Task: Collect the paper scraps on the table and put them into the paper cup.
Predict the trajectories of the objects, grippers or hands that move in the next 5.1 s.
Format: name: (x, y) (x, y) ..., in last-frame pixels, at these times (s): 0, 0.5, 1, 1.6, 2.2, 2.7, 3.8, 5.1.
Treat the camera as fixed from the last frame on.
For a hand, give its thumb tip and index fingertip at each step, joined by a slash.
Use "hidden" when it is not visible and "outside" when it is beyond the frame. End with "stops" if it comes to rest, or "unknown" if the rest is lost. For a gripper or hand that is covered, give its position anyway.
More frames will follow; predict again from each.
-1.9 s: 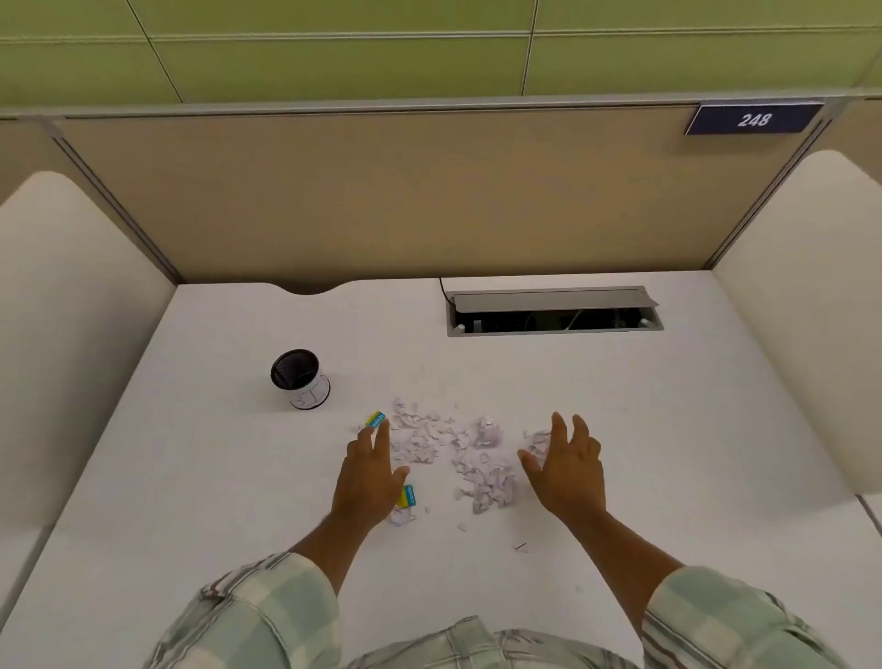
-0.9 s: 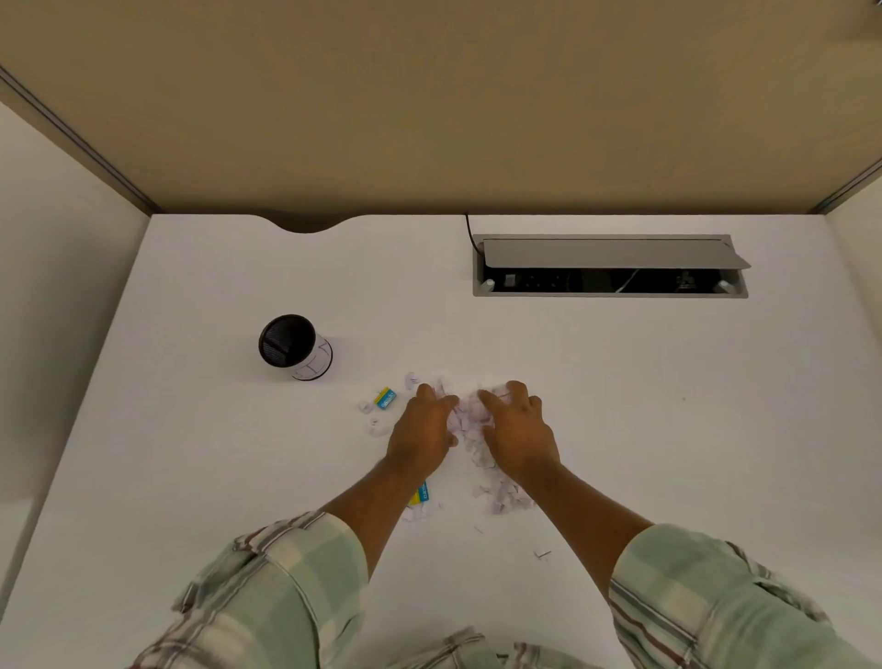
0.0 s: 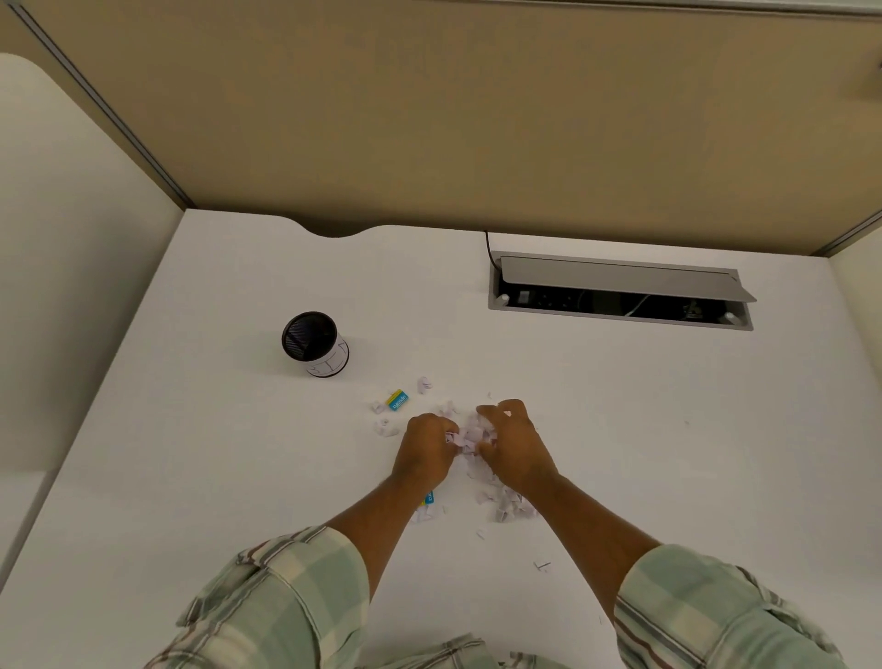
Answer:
white paper scraps: (470, 437) (464, 434) (396, 392) (297, 336) (312, 334) (321, 334) (311, 333) (311, 333)
white paper scraps: (507, 502) (507, 502) (507, 502) (507, 502) (507, 502) (507, 502) (507, 502) (476, 487)
left hand: (465, 444)/(456, 429) (449, 444)/(442, 430) (371, 410)/(361, 395) (277, 355)/(274, 363) (286, 351)/(286, 347) (306, 329)/(299, 318) (402, 476)/(389, 443) (411, 513)/(400, 514)
right hand: (477, 447)/(481, 413) (488, 431)/(488, 438) (392, 390)/(396, 396) (294, 324)/(295, 333) (329, 317)/(323, 311) (385, 352)/(379, 345) (541, 507)/(565, 488) (488, 496)/(487, 491)

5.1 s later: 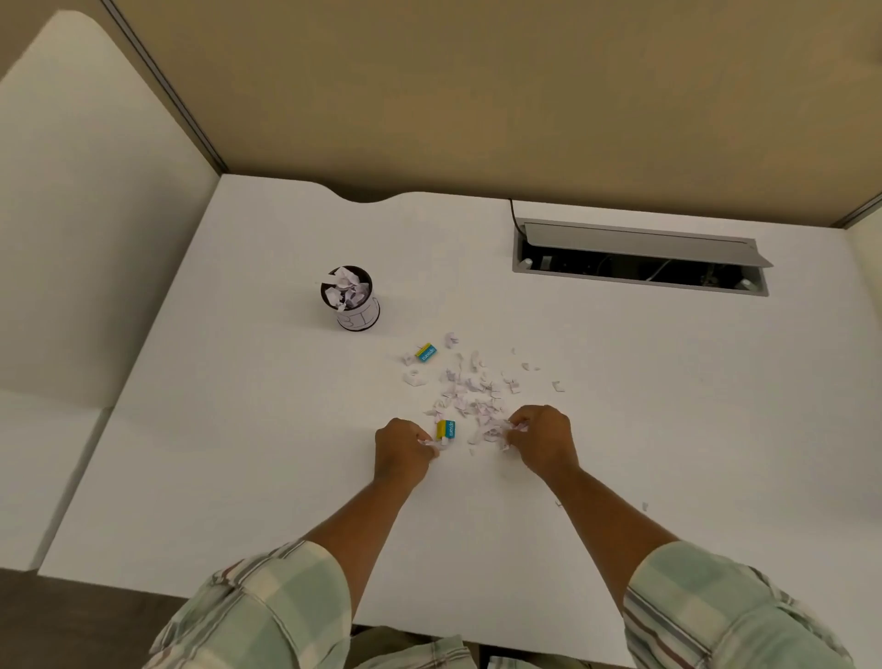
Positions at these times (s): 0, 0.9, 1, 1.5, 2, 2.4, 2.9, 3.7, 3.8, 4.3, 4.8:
white paper scraps: (502, 430) (345, 300) (336, 286) (336, 279) (345, 288) (349, 286) (330, 289) (337, 295) (335, 295) (348, 298) (348, 298)
left hand: (440, 451)/(430, 452) (330, 307)/(323, 309) (328, 295)/(320, 297) (326, 293)/(322, 284) (327, 294)/(334, 300) (340, 294)/(340, 297) (338, 306)/(314, 281) (316, 363)/(299, 340) (316, 367)/(300, 344) (357, 380)/(348, 366) (419, 378)/(397, 350)
right hand: (513, 437)/(512, 433) (355, 291)/(360, 290) (350, 278)/(352, 277) (347, 281)/(348, 275) (362, 288)/(356, 299) (360, 282)/(359, 290) (332, 301)/(339, 286) (327, 317)/(334, 296) (328, 312)/(334, 298) (455, 333)/(455, 319) (521, 363)/(549, 354)

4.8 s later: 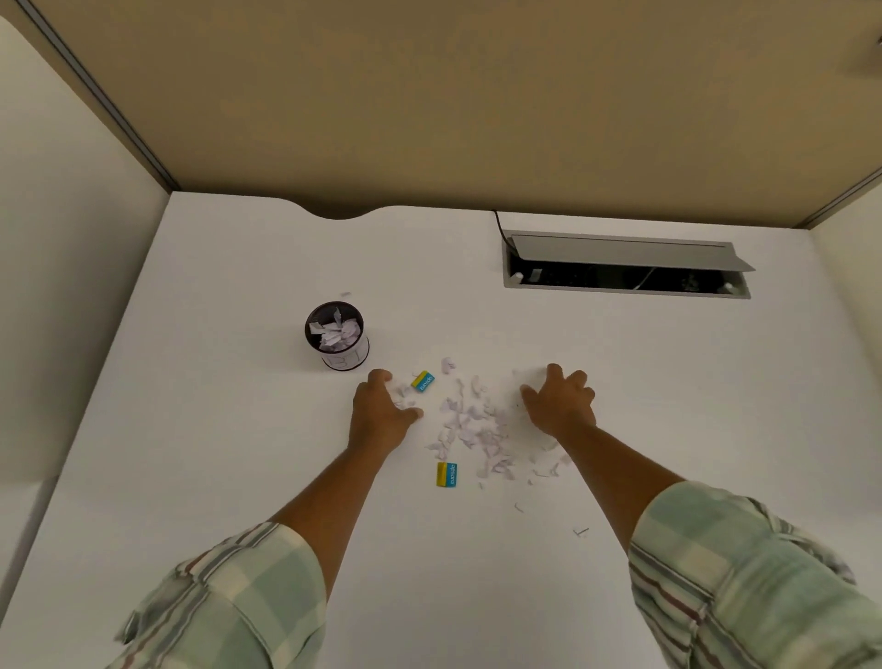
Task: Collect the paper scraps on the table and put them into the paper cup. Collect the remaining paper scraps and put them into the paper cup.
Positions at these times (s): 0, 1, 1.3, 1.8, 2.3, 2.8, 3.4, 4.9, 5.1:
white paper scraps: (475, 428) (478, 448) (473, 448) (453, 419) (353, 341) (331, 322) (339, 326) stops
white paper scraps: hidden hidden hidden hidden (474, 470) (474, 470) (474, 470) (497, 454) (500, 457)
left hand: (421, 413)/(393, 382) (470, 448)/(464, 413) (466, 433)/(459, 420) (431, 420)/(425, 417) (328, 350)/(325, 349) (326, 324)/(322, 331) (300, 328)/(315, 329) (478, 486)/(471, 441) (480, 479)/(476, 443)
right hand: (527, 387)/(552, 374) (494, 481)/(483, 432) (495, 465)/(490, 452) (480, 431)/(479, 430) (368, 331)/(365, 330) (346, 317)/(335, 326) (369, 320)/(358, 324) (676, 512)/(689, 505) (660, 515)/(671, 508)

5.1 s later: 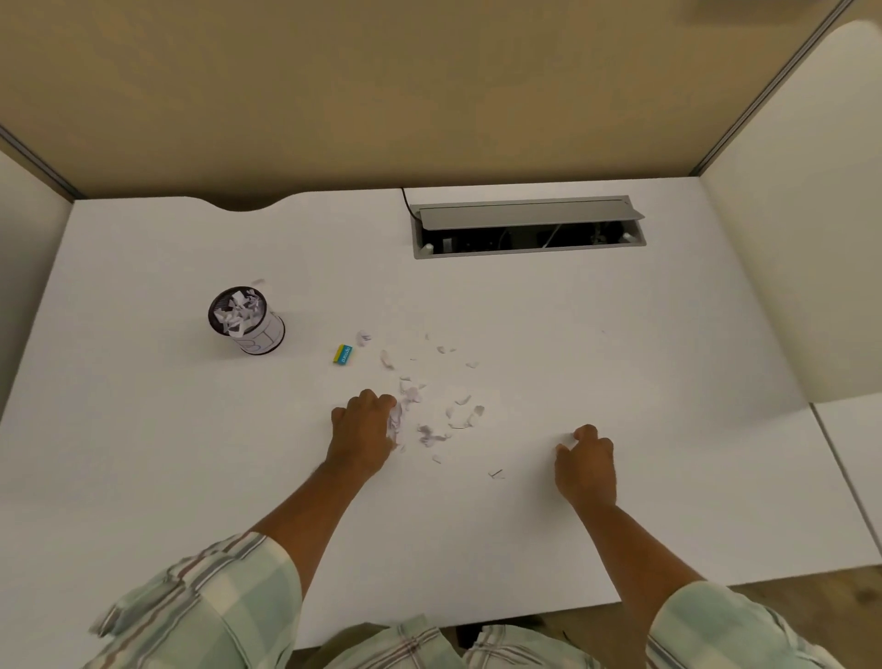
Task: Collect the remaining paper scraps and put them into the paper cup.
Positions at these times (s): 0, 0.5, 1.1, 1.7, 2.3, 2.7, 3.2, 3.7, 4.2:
white paper scraps: (413, 415) (423, 421) (413, 415) (409, 412) (411, 402) (406, 420) (409, 418) (356, 375) (257, 300)
left hand: (396, 437)/(391, 405) (401, 437)/(397, 411) (395, 438)/(387, 404) (403, 443)/(381, 385) (409, 426)/(400, 353) (408, 433)/(400, 397) (406, 416)/(401, 417) (350, 381)/(344, 371) (243, 310)/(238, 299)
right hand: (563, 448)/(574, 441) (460, 430)/(459, 413) (503, 458)/(491, 460) (436, 420)/(439, 405) (418, 407)/(440, 375) (405, 434)/(405, 401) (416, 416)/(412, 419) (356, 377)/(354, 375) (253, 298)/(247, 302)

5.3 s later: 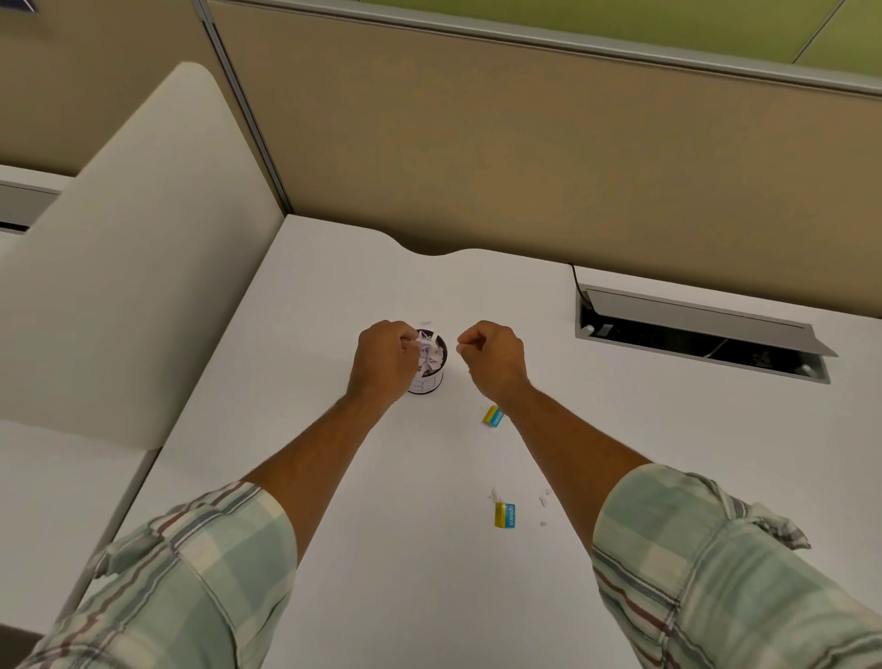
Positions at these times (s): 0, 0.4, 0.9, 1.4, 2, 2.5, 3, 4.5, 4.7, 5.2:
small white paper bits: hidden (555, 485) (555, 485) (551, 492) (544, 485) (549, 483) (554, 480) (534, 495) (537, 490) (450, 366)
left hand: (408, 342)/(414, 345) (484, 398)/(482, 393) (489, 463)/(479, 462) (513, 487)/(516, 495) (487, 428)/(478, 395) (501, 463)/(485, 414) (509, 475)/(498, 447) (513, 499)/(512, 499) (506, 481)/(509, 485) (427, 366)/(428, 364)
right hand: (468, 347)/(460, 347) (581, 402)/(567, 402) (623, 460)/(622, 448) (559, 501)/(551, 486) (533, 420)/(524, 387) (553, 468)/(531, 423) (588, 476)/(571, 446) (546, 499)/(543, 497) (537, 490)/(541, 487) (457, 369)/(459, 365)

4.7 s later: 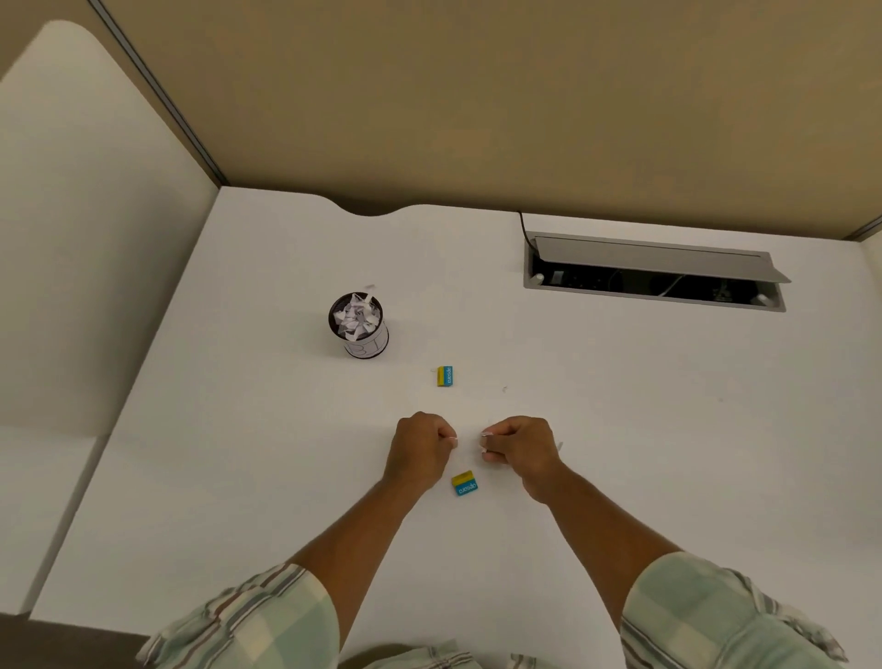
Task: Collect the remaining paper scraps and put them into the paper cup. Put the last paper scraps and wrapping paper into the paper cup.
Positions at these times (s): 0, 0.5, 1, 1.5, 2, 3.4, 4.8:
small white paper bits: (477, 441) (373, 326) (350, 306) (352, 311) hidden hidden hidden
left hand: (447, 436)/(451, 439) (351, 328)/(353, 326) (325, 316)/(336, 315) (335, 317)/(344, 319) (432, 410)/(429, 411) (459, 453)/(463, 458) (501, 470)/(496, 462)
right hand: (479, 441)/(483, 438) (382, 328)/(384, 324) (378, 313)/(368, 311) (394, 314)/(391, 316) (526, 403)/(518, 405) (584, 477)/(581, 481) (579, 454)/(566, 454)

